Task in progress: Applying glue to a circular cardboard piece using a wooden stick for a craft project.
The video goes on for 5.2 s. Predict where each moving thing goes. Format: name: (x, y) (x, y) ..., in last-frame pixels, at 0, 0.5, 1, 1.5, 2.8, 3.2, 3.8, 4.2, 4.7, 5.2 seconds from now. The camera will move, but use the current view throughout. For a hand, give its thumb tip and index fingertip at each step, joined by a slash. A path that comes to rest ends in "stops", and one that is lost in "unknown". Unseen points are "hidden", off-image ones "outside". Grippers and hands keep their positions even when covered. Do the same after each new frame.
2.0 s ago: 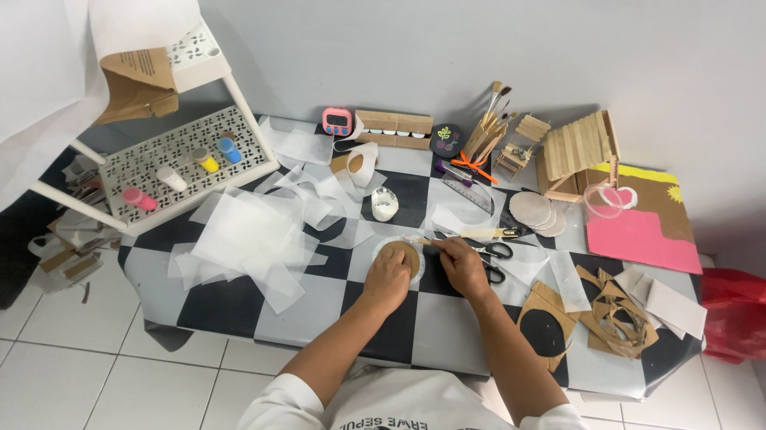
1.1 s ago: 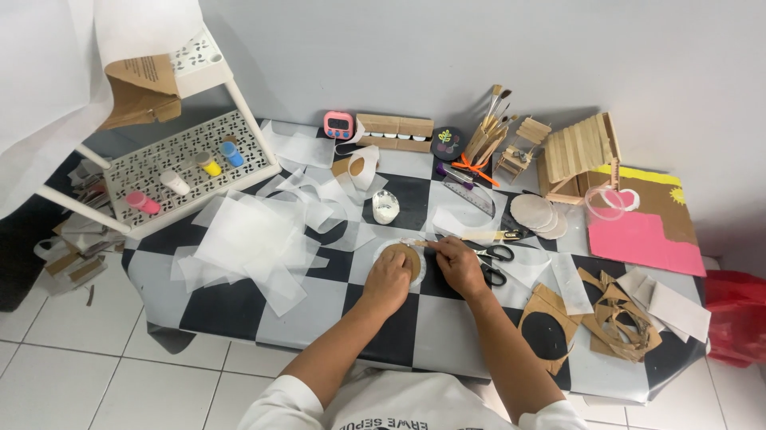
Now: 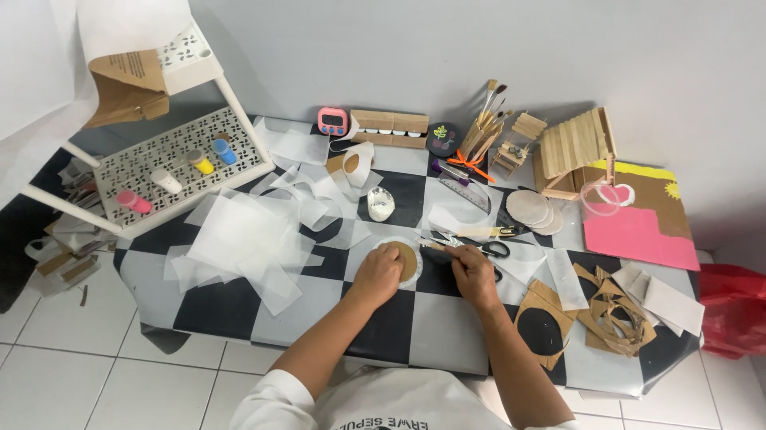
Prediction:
right hand: (456, 257)/(445, 247) (446, 253)/(435, 243) (440, 261)/(428, 251) (447, 258)/(436, 247) (434, 253)/(427, 244) (445, 260)/(437, 253) (440, 250)/(433, 241) (435, 248)/(427, 242) (433, 251)/(425, 244) (438, 256)/(432, 249)

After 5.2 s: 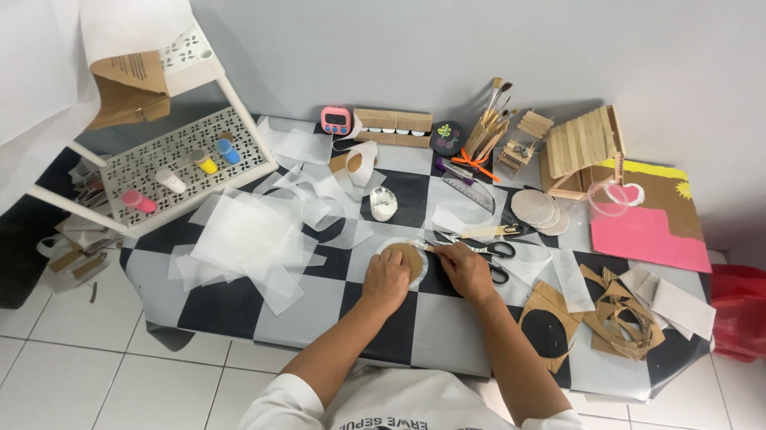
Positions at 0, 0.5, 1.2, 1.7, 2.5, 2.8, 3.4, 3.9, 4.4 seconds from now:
wooden glue stick: (429, 247) (440, 256) (389, 201) (401, 209) stops
cream and black utility knife: (492, 231) (492, 231) (492, 231) (486, 236) (485, 230) (483, 233) (477, 237) (473, 234) (455, 277)
left hand: (404, 267)/(405, 260) (405, 267)/(406, 259) (403, 265)/(401, 263) (400, 257)/(399, 256) (400, 249)/(394, 255) stops
right hand: (442, 256)/(436, 250) (453, 265)/(447, 259) (403, 203)/(393, 200) (494, 239)/(491, 233) (512, 207)/(525, 196) (480, 228)/(481, 223) (478, 240)/(477, 227) (475, 232)/(480, 230) (449, 275)/(442, 260)

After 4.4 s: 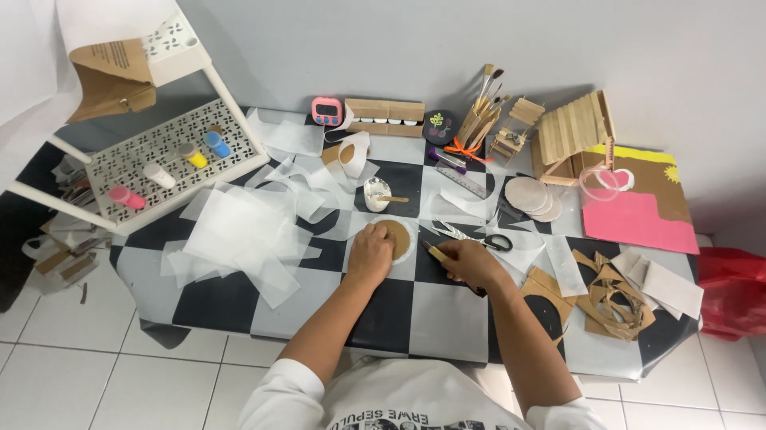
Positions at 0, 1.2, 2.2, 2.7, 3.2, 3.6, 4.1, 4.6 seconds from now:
cream and black utility knife: (450, 264) (438, 269) (434, 261) (437, 267) (427, 257) (424, 255) (435, 257) (431, 259)
left hand: (389, 240)/(389, 245) (390, 240)/(391, 244) (390, 240)/(391, 245) (388, 241)/(389, 246) (388, 240)/(394, 241) (392, 241)/(402, 235) stops
right hand: (444, 262)/(437, 248) (434, 275)/(428, 252) (438, 270)/(425, 249) (437, 269)/(428, 251) (435, 267)/(423, 250) (437, 266)/(420, 253) (449, 273)/(433, 259) (441, 272)/(430, 255)

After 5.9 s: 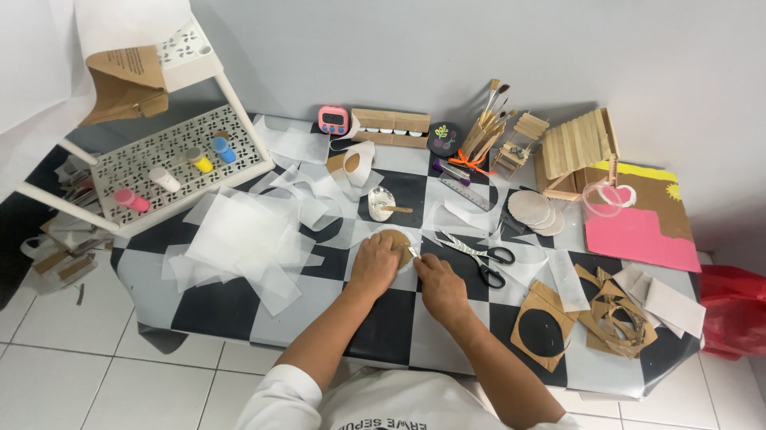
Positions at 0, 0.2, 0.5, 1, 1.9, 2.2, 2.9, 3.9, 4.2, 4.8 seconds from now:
cream and black utility knife: (418, 259) (416, 259) (428, 262) (436, 274) (414, 256) (413, 255) (431, 259) (414, 253) (412, 253) (435, 265)
right hand: (430, 279)/(416, 263) (429, 282)/(415, 265) (433, 270)/(425, 256) (433, 271)/(428, 258) (423, 276)/(414, 260) (421, 281)/(414, 264) (423, 271)/(417, 249) (423, 273)/(413, 257) (420, 276)/(414, 257) (438, 270)/(432, 254)

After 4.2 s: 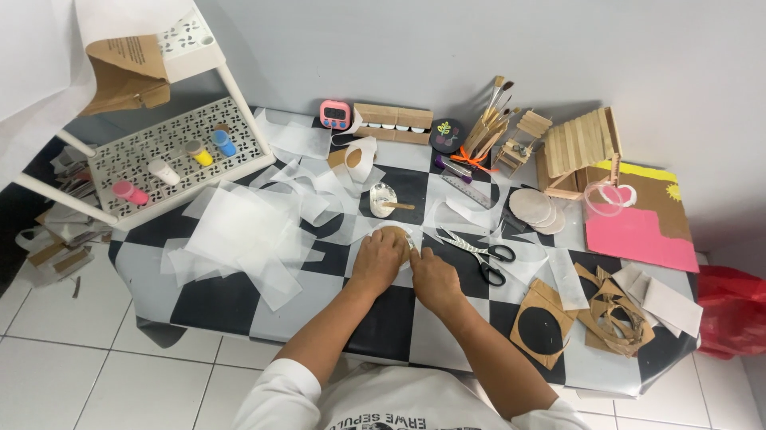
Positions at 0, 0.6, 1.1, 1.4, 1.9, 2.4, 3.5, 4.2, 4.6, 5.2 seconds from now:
cream and black utility knife: (414, 251) (437, 262) (419, 257) (421, 258) (433, 256) (428, 253) (423, 251) (411, 248) (409, 249) (420, 257)
right hand: (422, 274)/(416, 255) (439, 268)/(433, 252) (430, 283)/(422, 264) (435, 280)/(426, 262) (436, 260)/(428, 246) (428, 260)/(420, 245) (424, 261)/(416, 248) (418, 268)/(415, 261) (418, 272)/(410, 258) (418, 270)/(414, 252)

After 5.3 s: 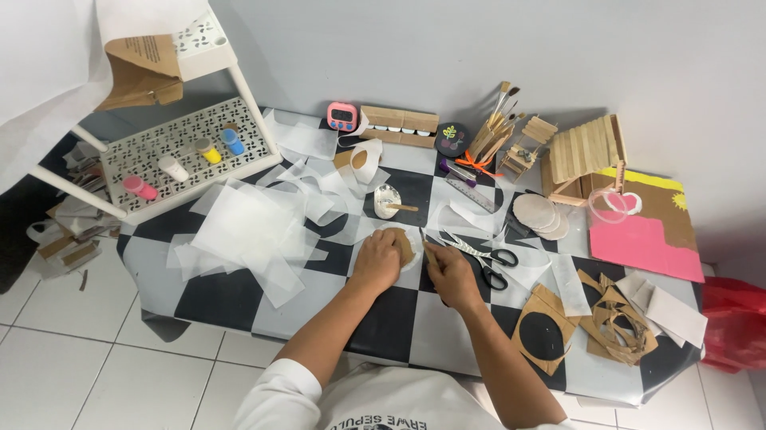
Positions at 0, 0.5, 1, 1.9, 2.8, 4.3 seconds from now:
cream and black utility knife: (430, 256) (427, 258) (412, 251) (421, 250) (416, 249) (422, 255)
right hand: (433, 264)/(429, 244) (427, 267)/(421, 250) (425, 280)/(415, 258) (429, 261)/(418, 248) (428, 268)/(418, 256) (433, 281)/(423, 264)

